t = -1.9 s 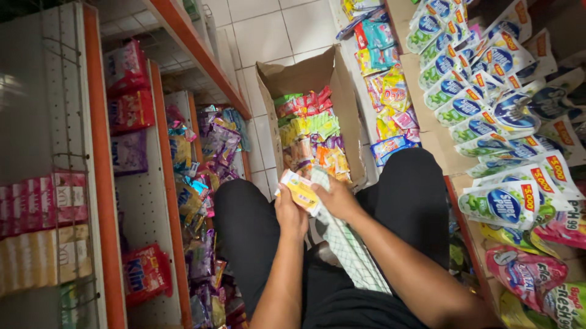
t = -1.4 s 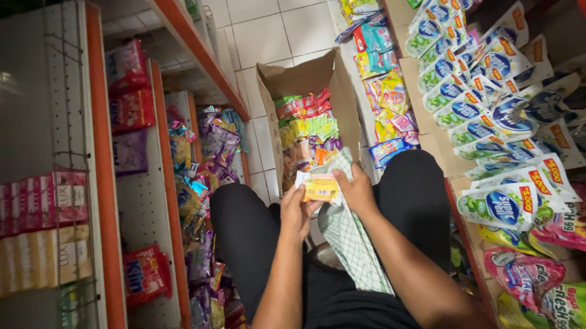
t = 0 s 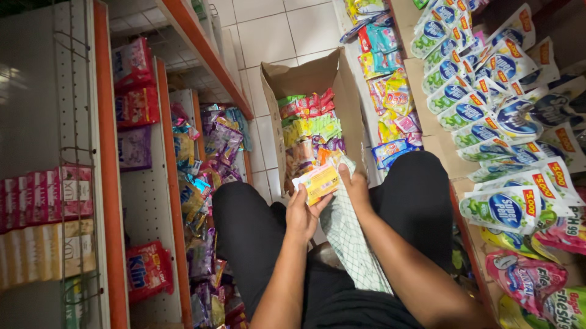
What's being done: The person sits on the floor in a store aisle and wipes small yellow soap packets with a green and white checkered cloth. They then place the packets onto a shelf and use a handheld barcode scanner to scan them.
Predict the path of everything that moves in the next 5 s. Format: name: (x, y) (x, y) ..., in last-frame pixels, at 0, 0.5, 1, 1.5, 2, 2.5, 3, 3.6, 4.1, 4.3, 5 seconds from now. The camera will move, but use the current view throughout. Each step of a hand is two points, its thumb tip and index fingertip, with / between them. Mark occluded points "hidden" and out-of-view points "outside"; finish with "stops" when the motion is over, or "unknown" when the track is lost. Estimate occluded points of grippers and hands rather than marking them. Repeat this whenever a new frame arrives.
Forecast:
yellow soap packet: (320, 183) (326, 193) (319, 184) (319, 192) (319, 200) (316, 194) (322, 198) (325, 194) (315, 195) (311, 197) (298, 208)
green and white checkered cloth: (347, 233) (352, 238) (353, 238) (344, 241) (349, 242) (350, 238) (349, 262) stops
left hand: (300, 184)/(314, 177) (310, 186)/(323, 184) (306, 186)/(315, 183) (307, 187)/(323, 185) (303, 188)/(321, 184) (297, 183)/(318, 180) (312, 189)/(321, 188) (318, 197)/(319, 194) (315, 198)/(321, 194) (304, 197)/(309, 191) (279, 208)/(301, 202)
right hand: (344, 167)/(339, 175) (340, 166)/(341, 174) (330, 175)/(332, 178) (314, 185)/(327, 169) (327, 172)/(324, 171) (337, 171)/(341, 169) (331, 179)/(332, 191) (334, 190)/(335, 195) (326, 195)/(321, 198) (337, 192)/(336, 194) (318, 190)/(309, 193)

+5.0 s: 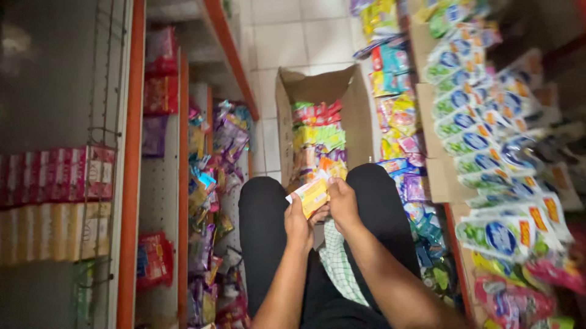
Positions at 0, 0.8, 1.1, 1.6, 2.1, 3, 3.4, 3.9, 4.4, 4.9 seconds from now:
yellow soap packet: (310, 196) outside outside hidden hidden hidden hidden hidden hidden outside
left hand: (292, 193)/(314, 190) outside outside unknown
right hand: (330, 180)/(322, 183) (197, 319)/(197, 328) outside outside unknown

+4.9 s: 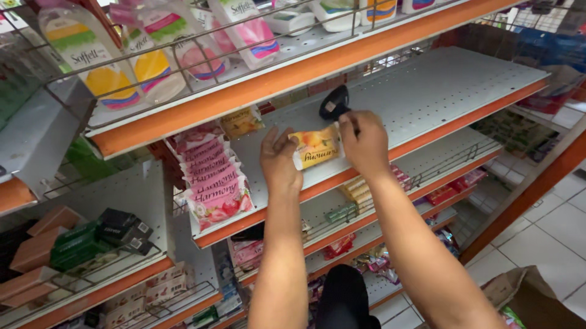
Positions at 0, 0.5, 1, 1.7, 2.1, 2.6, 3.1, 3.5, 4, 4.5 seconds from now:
yellow soap packet: (315, 147) (303, 139) (308, 131) (254, 122) (236, 125) (236, 121) (238, 120) (239, 120) (241, 121) (256, 122)
left hand: (294, 141)/(277, 127) (281, 141)/(270, 130) (301, 136)/(300, 128) (272, 142)/(260, 136) (264, 132)/(256, 121) (268, 138)/(259, 124) (263, 133)/(249, 120) (264, 135)/(245, 122) (266, 136)/(257, 125) (315, 164)/(311, 148)
right hand: (342, 119)/(345, 116) (319, 141)/(324, 125) (314, 118)/(314, 108) (269, 127)/(270, 110) (261, 127)/(255, 118) (257, 121)/(257, 114) (261, 133)/(255, 120) (257, 133)/(253, 118) (261, 133)/(259, 114) (320, 150)/(314, 143)

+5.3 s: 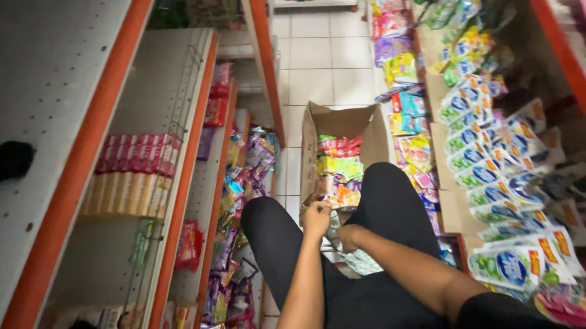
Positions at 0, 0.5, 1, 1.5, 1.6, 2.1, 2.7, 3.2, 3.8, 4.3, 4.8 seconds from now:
green and white checkered cloth: (355, 252) (372, 228) (355, 214) (364, 210) (368, 195) (379, 193) (376, 169) (374, 158) (377, 163) (391, 185) (388, 208)
yellow soap packet: hidden hidden hidden hidden hidden hidden hidden (352, 164) (353, 156) (361, 154) (366, 175)
left hand: (328, 207)/(326, 207) (345, 191)/(335, 199) (336, 181)/(341, 174) (356, 184)/(349, 186) (359, 181)/(357, 180) (366, 176)/(363, 179) (355, 163)/(352, 166) (360, 165)/(356, 169) (360, 157)/(354, 158) (364, 150)/(363, 145) (371, 176)/(371, 164)
right hand: (345, 248)/(348, 245) (372, 189)/(366, 190) (344, 237)/(342, 241) (363, 171)/(362, 172) (383, 152)/(379, 152) (368, 163)/(370, 168) (373, 157)/(374, 160) (370, 164)/(370, 168) (373, 167)/(374, 170) (395, 147)/(392, 147) (377, 172)/(369, 169)

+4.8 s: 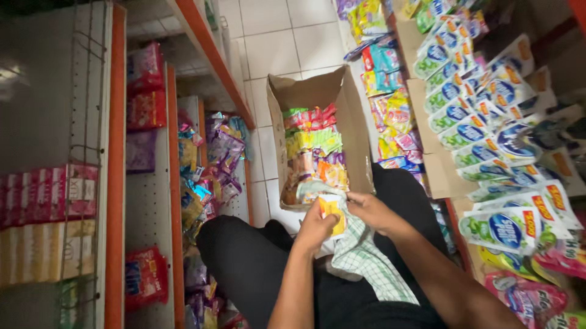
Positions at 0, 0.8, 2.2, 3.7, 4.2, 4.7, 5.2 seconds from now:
left hand: (338, 217)/(338, 201) (344, 219)/(340, 205) (338, 210)/(338, 208) stops
right hand: (346, 205)/(338, 201) (350, 206)/(348, 210) (346, 205)/(338, 206) (343, 203)/(337, 205) stops

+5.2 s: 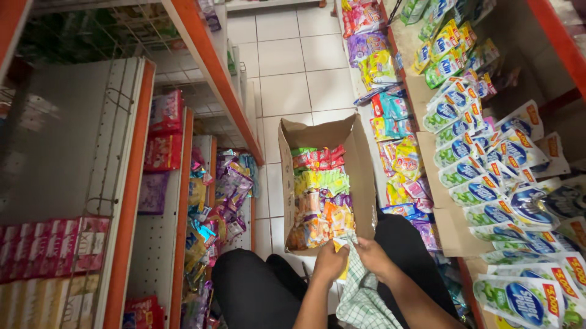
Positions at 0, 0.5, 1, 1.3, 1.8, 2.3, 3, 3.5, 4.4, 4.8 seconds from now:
green and white checkered cloth: (362, 292) (365, 299) (367, 308) (369, 305) (369, 304) (372, 303) (370, 309) (374, 309) (374, 300) (376, 301)
yellow soap packet: (342, 259) (342, 257) (344, 262) (344, 261) (346, 262) (347, 263) (345, 265) (352, 270) (350, 246) (352, 247)
left hand: (347, 246)/(344, 243) (349, 249)/(345, 244) (352, 260)/(345, 251) (350, 257)/(344, 247) (352, 257)/(350, 251) (352, 256)/(350, 252) (353, 262)/(349, 252) (360, 272)/(355, 254) (358, 261)/(347, 247) (359, 261)/(349, 246)
right hand: (352, 244)/(344, 244) (356, 242)/(351, 240) (355, 250)/(350, 251) (356, 249)/(353, 248) (357, 251)/(351, 248) (357, 251)/(355, 249) (356, 251)/(352, 247) (356, 253)/(352, 247) (366, 246)/(363, 248) (366, 246)/(361, 246)

